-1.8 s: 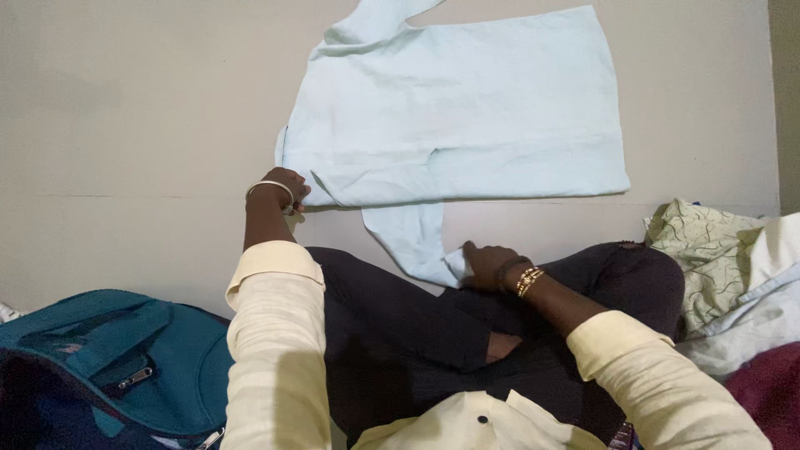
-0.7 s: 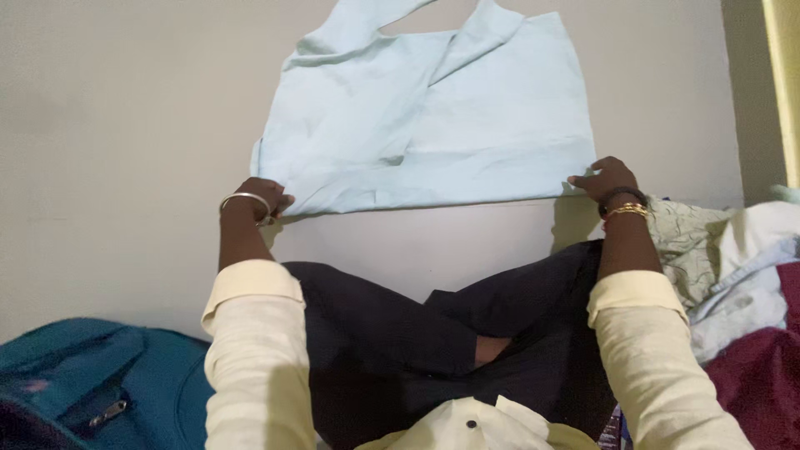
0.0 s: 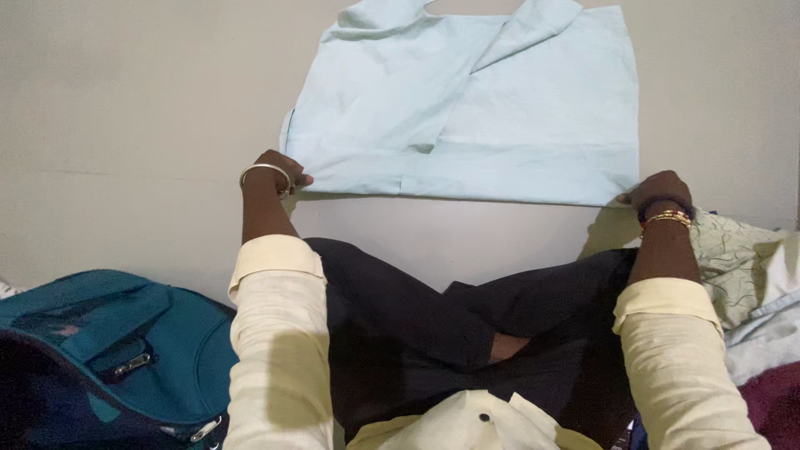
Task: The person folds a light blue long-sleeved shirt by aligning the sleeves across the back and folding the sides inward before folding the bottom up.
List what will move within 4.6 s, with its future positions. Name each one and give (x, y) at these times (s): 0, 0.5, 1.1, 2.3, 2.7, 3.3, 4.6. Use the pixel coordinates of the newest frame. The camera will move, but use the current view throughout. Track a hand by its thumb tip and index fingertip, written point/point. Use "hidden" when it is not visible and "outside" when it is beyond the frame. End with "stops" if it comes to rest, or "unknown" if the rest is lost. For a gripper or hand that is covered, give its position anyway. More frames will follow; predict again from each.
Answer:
light blue long-sleeved shirt: (465, 110) (467, 105) (455, 121) (451, 135) (453, 138) (456, 144) (448, 137)
left hand: (311, 182)/(298, 179) (311, 173)/(301, 179) (331, 173)/(314, 170) (312, 180)/(308, 178) (317, 188)/(313, 180) (317, 185)/(314, 179) (312, 202)/(296, 197)
right hand: (618, 197)/(649, 201) (634, 160)/(644, 166) (603, 166)/(621, 174) (614, 177)/(620, 177) (614, 184)/(626, 190) (625, 194)/(628, 185) (608, 212)/(629, 215)

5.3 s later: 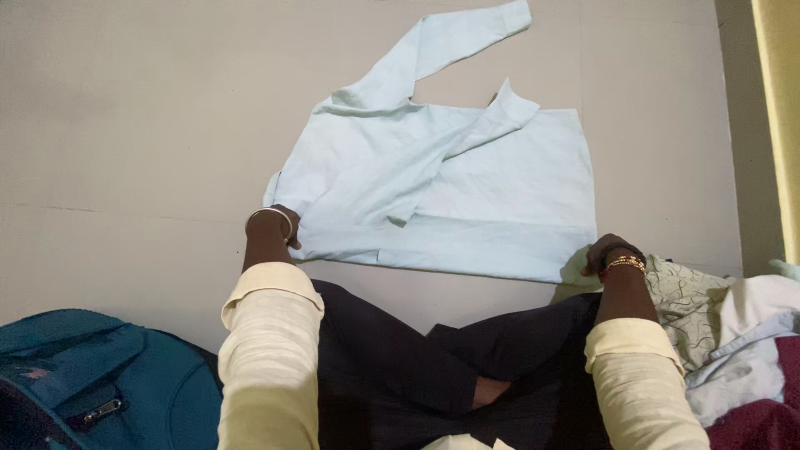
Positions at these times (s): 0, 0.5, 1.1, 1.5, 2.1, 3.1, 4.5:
light blue long-sleeved shirt: (434, 185) (444, 172) (451, 179) (439, 188) stops
left hand: (293, 247)/(285, 242) (300, 216)/(295, 210) (447, 239)/(392, 216) (421, 234)/(339, 231) (371, 234)/(307, 236) (337, 215)/(306, 212) (350, 228)/(323, 216)
right hand: (578, 275)/(599, 264) (586, 244)/(608, 235) (448, 265)/(471, 214) (453, 266)/(500, 212) (525, 256)/(587, 215) (480, 193)/(478, 193) (654, 206)/(677, 219)

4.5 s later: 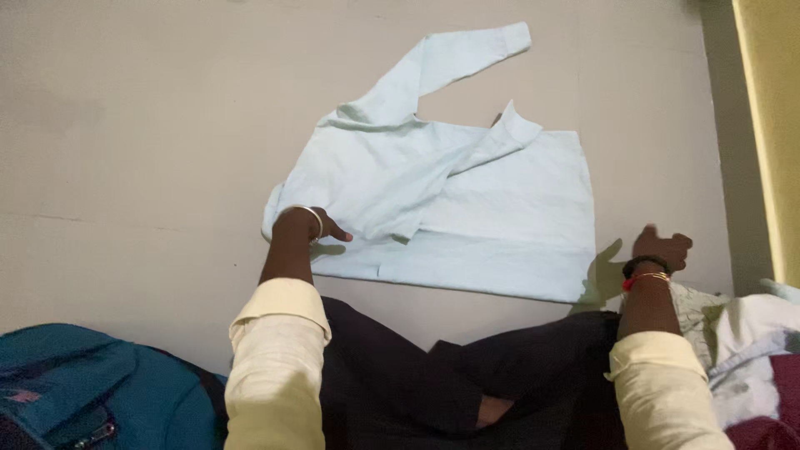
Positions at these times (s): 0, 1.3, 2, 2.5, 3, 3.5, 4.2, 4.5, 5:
light blue long-sleeved shirt: (432, 204) (432, 204) (432, 204) (432, 204) (432, 204) (432, 204) (432, 204) (432, 204) (405, 196)
left hand: (348, 241)/(319, 228) (451, 261)/(378, 246) (364, 242)/(292, 241) (413, 246)/(326, 253) (415, 248)/(336, 243) (396, 243)/(308, 261) (410, 252)/(324, 255) (340, 251)/(283, 250) (363, 224)/(329, 224)
right hand: (645, 220)/(666, 232) (444, 284)/(497, 241) (520, 253)/(589, 241) (481, 271)/(534, 254) (474, 266)/(538, 242) (501, 261)/(569, 254) (483, 274)/(551, 254) (507, 268)/(560, 261) (471, 151)/(485, 124)

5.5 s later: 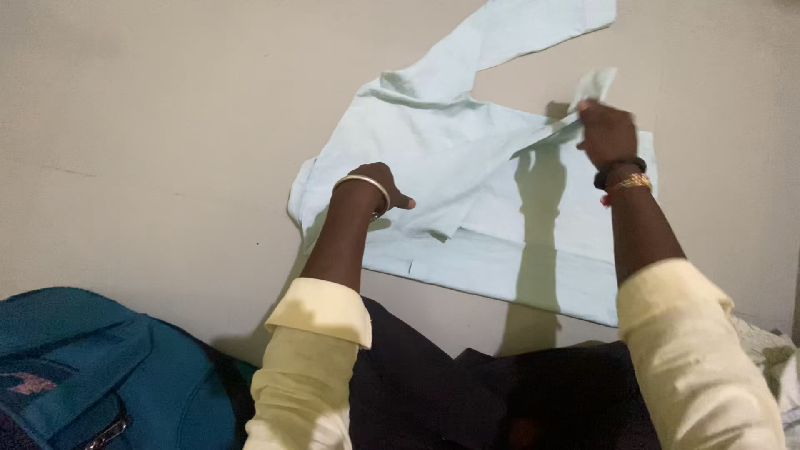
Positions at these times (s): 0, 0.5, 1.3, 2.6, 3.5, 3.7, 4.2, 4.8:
left hand: (413, 207)/(381, 200) (407, 205)/(373, 201) (407, 206)/(375, 198) (404, 203)/(367, 197) (392, 195)/(367, 177) stops
right hand: (584, 106)/(582, 111) (657, 211)/(648, 218) (601, 199)/(625, 205) (642, 189)/(626, 190) (720, 191)/(713, 190) (729, 180)/(702, 177) (603, 161)/(611, 170) (510, 180)/(531, 169)

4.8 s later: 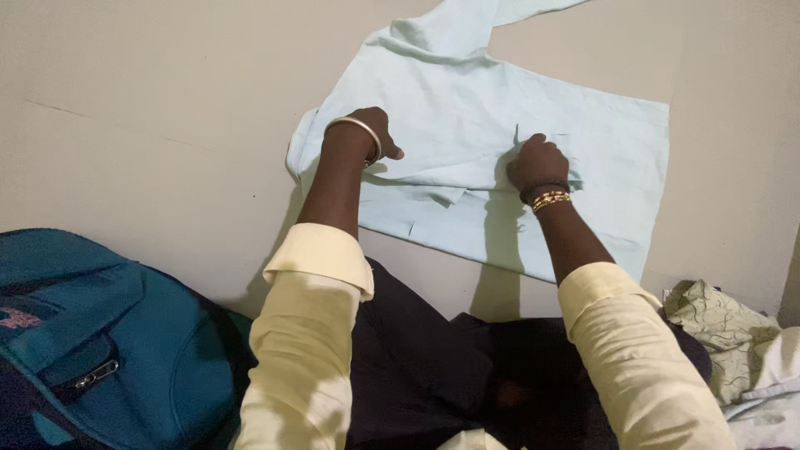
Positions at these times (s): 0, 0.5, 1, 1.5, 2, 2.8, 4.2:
light blue long-sleeved shirt: (478, 153) (473, 160) (477, 160) (484, 163) (483, 163) (499, 167) (517, 164)
left hand: (397, 160)/(375, 147) (382, 139)/(374, 139) (389, 143)/(375, 144) (388, 137)/(371, 129) (368, 121)/(368, 120) (422, 183)/(414, 161) (365, 209)/(355, 195)
right hand: (515, 160)/(537, 150) (641, 104)/(636, 101) (703, 238)/(686, 241) (609, 181)/(623, 159) (633, 224)/(639, 215) (627, 255)/(627, 245) (627, 243)/(635, 239)

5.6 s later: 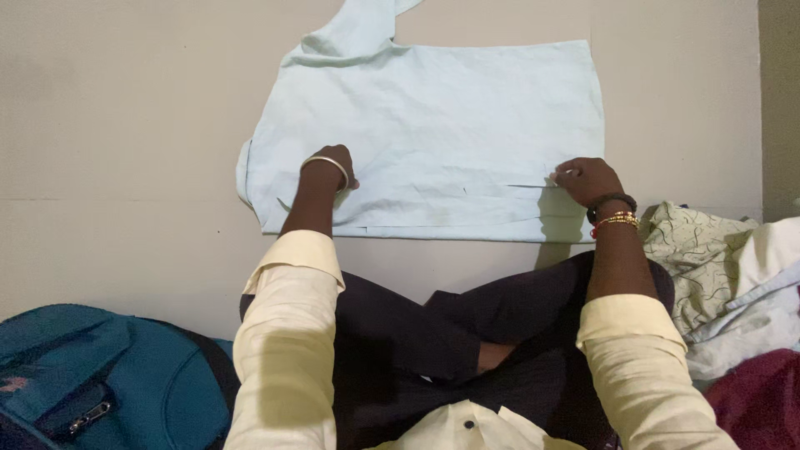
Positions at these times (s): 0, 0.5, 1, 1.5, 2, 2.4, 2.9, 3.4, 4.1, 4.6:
light blue long-sleeved shirt: (425, 140) (423, 146) (432, 170) stops
left hand: (355, 185)/(342, 172) (422, 214)/(426, 161) (441, 195)/(428, 153) (356, 176)/(301, 137) (426, 173)/(410, 132) (380, 152)/(305, 111) (384, 153)/(310, 111) (385, 152)/(311, 107) (382, 143)/(318, 105) (351, 129)/(284, 105)
right hand: (553, 175)/(559, 174) (527, 192)/(525, 179) (467, 196)/(494, 156) (472, 208)/(491, 150) (430, 178)/(433, 147) (527, 113)/(555, 89) (446, 137)/(461, 99) (468, 122)/(491, 89) (514, 111)/(548, 84) (439, 138)/(460, 100)

